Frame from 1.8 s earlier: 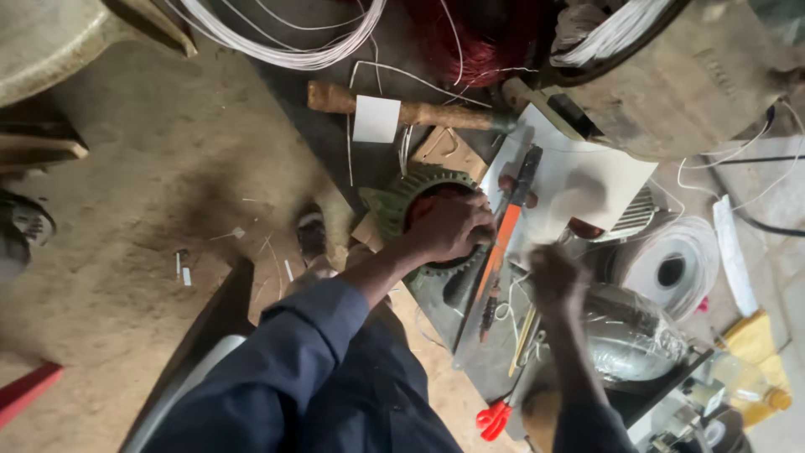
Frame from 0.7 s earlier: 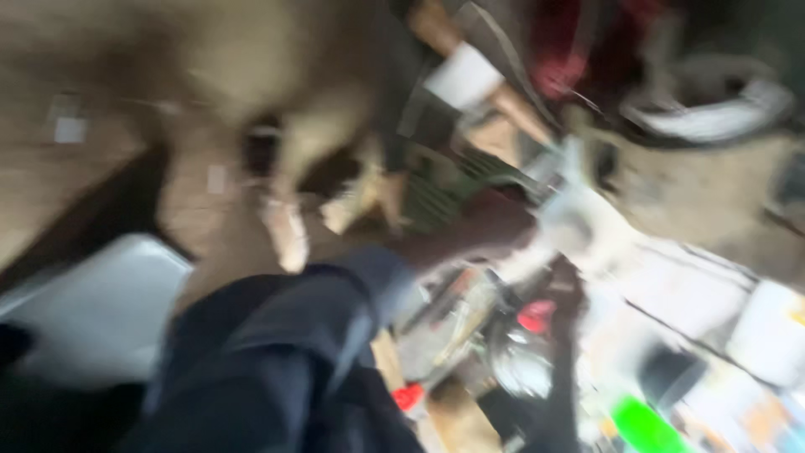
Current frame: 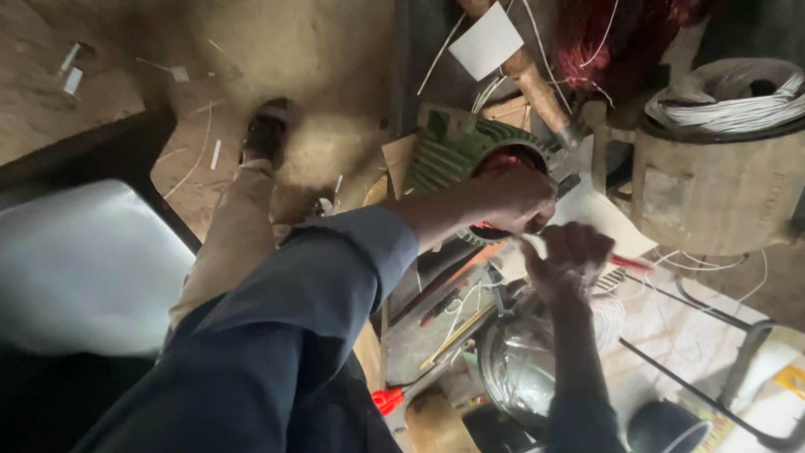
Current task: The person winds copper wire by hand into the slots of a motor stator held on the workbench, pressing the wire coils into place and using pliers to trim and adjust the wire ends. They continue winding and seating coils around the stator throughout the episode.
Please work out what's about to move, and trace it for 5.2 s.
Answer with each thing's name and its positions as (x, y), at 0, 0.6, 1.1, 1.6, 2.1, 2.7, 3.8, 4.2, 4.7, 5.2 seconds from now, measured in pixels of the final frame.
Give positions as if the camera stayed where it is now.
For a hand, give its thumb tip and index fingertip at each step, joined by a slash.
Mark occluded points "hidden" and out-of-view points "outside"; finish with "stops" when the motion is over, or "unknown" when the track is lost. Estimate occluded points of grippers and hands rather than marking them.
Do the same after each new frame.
red-handled scissors: (589, 254) (584, 310) (502, 316) (478, 294) (489, 266) hidden hidden (468, 301) (469, 286) (491, 291)
left hand: (528, 226)/(529, 227) (533, 218)/(538, 218) (518, 214)/(527, 211) (518, 216)/(525, 211) (510, 212)/(520, 211) (530, 211)/(532, 197) (523, 201)/(538, 194) (502, 212)/(505, 207) stops
right hand: (521, 239)/(550, 244) (559, 268)/(553, 255) (541, 272)/(563, 256) (531, 258)/(530, 243) (536, 229)/(517, 229) (524, 110)/(524, 107) (527, 172)/(543, 155) (500, 255)/(523, 227) (506, 251)/(517, 229) (533, 246)/(531, 234)

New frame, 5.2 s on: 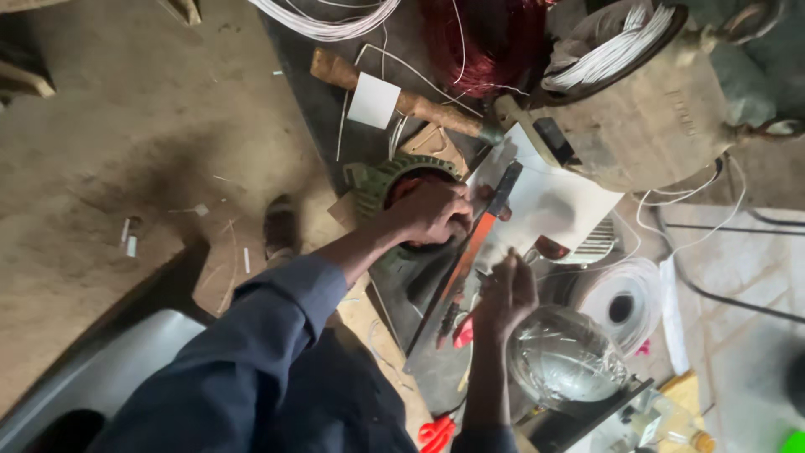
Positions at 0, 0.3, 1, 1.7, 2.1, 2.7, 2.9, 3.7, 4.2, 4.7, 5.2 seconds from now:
red-handled scissors: (481, 306) (503, 292) (569, 251) (454, 283) (435, 293) (448, 315) (450, 314) (456, 313) (459, 313) (452, 298) (493, 271)
left hand: (461, 233)/(464, 228) (463, 233)/(465, 225) (464, 227)/(465, 221) (454, 228)/(455, 223) (453, 235)/(453, 231) (449, 240)/(451, 236) (449, 239)/(450, 233) (446, 235)/(448, 233) (446, 235)/(448, 230) (438, 234)/(442, 227) (432, 232)/(437, 225)
right hand: (501, 252)/(499, 242) (491, 245)/(494, 233) (504, 254)/(495, 245) (469, 249)/(472, 235) (466, 271)/(467, 255) (472, 266)/(472, 256) (469, 255)/(476, 248) (465, 239)/(470, 240) (459, 271)/(460, 253) (464, 251)/(465, 240) (447, 257)/(451, 247)

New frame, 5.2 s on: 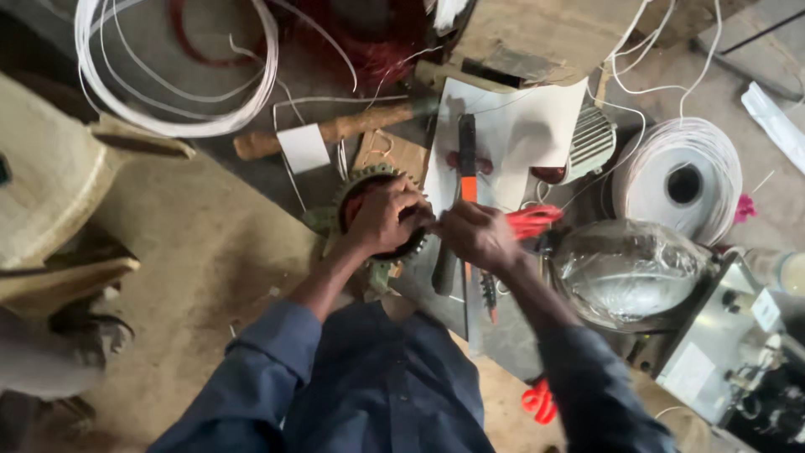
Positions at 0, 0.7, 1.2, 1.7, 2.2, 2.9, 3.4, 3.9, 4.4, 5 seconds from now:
red-handled scissors: (497, 224) (434, 283) (415, 307) (433, 288) (405, 301) (309, 372) (344, 349) (379, 327) (430, 321) (504, 284)
left hand: (424, 218)/(425, 209) (422, 229)/(426, 227) (402, 240)/(417, 231) (411, 225)/(418, 218) (406, 229)/(407, 222) (408, 246)/(411, 246) (406, 242)/(411, 241) stops
right hand: (447, 234)/(443, 224) (432, 241)/(435, 243) (438, 262)/(455, 252) (416, 242)/(430, 234) (403, 252)/(411, 252) (360, 318)/(347, 323) (416, 273)/(423, 257) (417, 282)/(422, 273) (421, 271)/(439, 267) (421, 268)/(432, 249)

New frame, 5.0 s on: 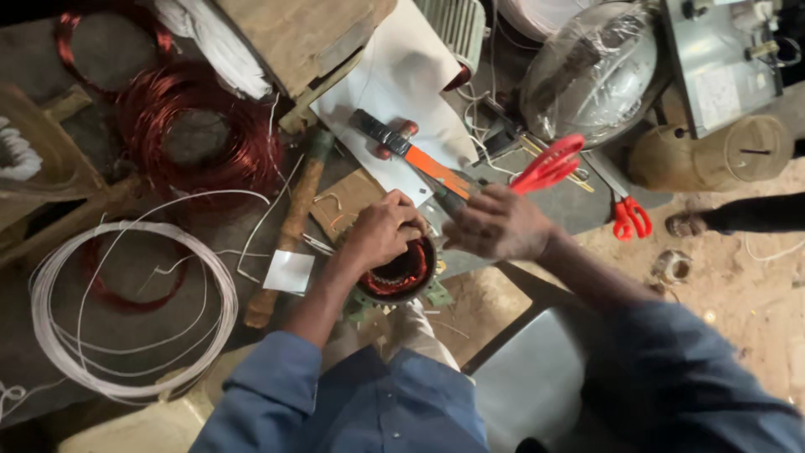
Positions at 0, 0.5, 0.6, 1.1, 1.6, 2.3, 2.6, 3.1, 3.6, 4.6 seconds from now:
red-handled scissors: (516, 189) (504, 265) (476, 258) (501, 260) (483, 336) (506, 263) (506, 252) (493, 252) (479, 252) (445, 369)
left hand: (417, 234)/(420, 228) (420, 234)/(423, 232) (419, 234)/(422, 231) (419, 233)/(420, 230) (419, 235)/(420, 230) (420, 235)/(421, 229) (420, 237)/(421, 228) (415, 232)/(412, 227) (408, 228)/(407, 213) (418, 226)/(419, 221)
right hand: (451, 245)/(442, 227) (450, 271)/(442, 242) (438, 258)/(429, 239) (469, 245)/(469, 236) (487, 268)/(494, 256) (445, 231)/(462, 235) (436, 222)/(448, 222) (437, 241)/(444, 235) (426, 224)/(433, 198) (441, 328)/(425, 320)

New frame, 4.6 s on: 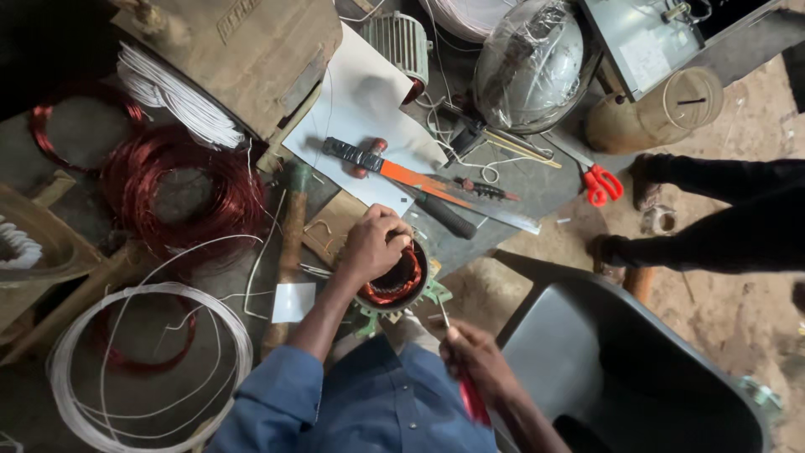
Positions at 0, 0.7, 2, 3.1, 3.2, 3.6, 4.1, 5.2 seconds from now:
red-handled scissors: (462, 365) (474, 299) (485, 294) (464, 224) (481, 203) (491, 188) (469, 304) (494, 208)
left hand: (407, 238)/(407, 232) (402, 238)/(401, 236) (401, 235)/(401, 237) (393, 246)/(398, 243) (392, 246)/(395, 244) (389, 252)/(393, 247) (401, 247)/(402, 245) (399, 241)/(400, 237)
right hand: (450, 327)/(433, 324) (444, 261)/(435, 235) (470, 247)/(475, 224) (418, 246)/(423, 232) (425, 248)/(427, 222) (453, 252)/(437, 244) (445, 268)/(440, 248) (457, 197)/(439, 181)

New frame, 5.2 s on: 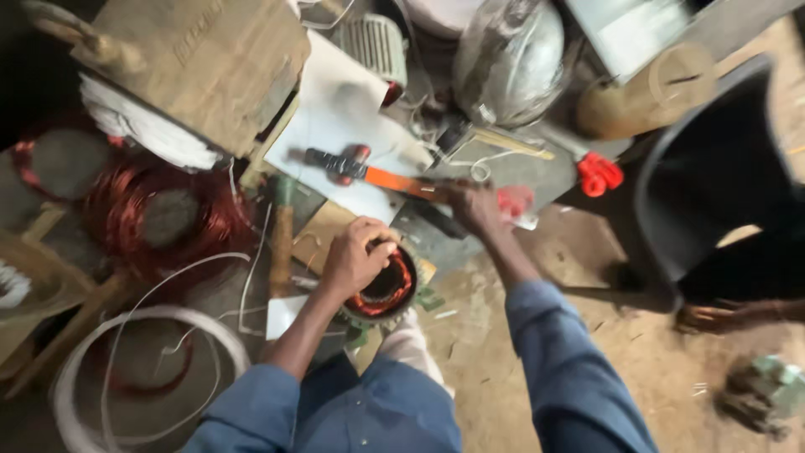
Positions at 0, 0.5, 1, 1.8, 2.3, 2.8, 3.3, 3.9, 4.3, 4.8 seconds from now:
red-handled scissors: (488, 201) (472, 176) (472, 176) (472, 176) (482, 172) (450, 253) (457, 263) (448, 261) (471, 225) (442, 198)
right hand: (450, 193)/(430, 178) (420, 256)/(423, 233) (419, 259)/(427, 236) (425, 250)/(436, 208) (468, 187)/(453, 169) (431, 269)/(411, 251) (432, 249)/(426, 236) (423, 233)/(427, 225) (424, 240)/(435, 225) (407, 264)/(411, 240)

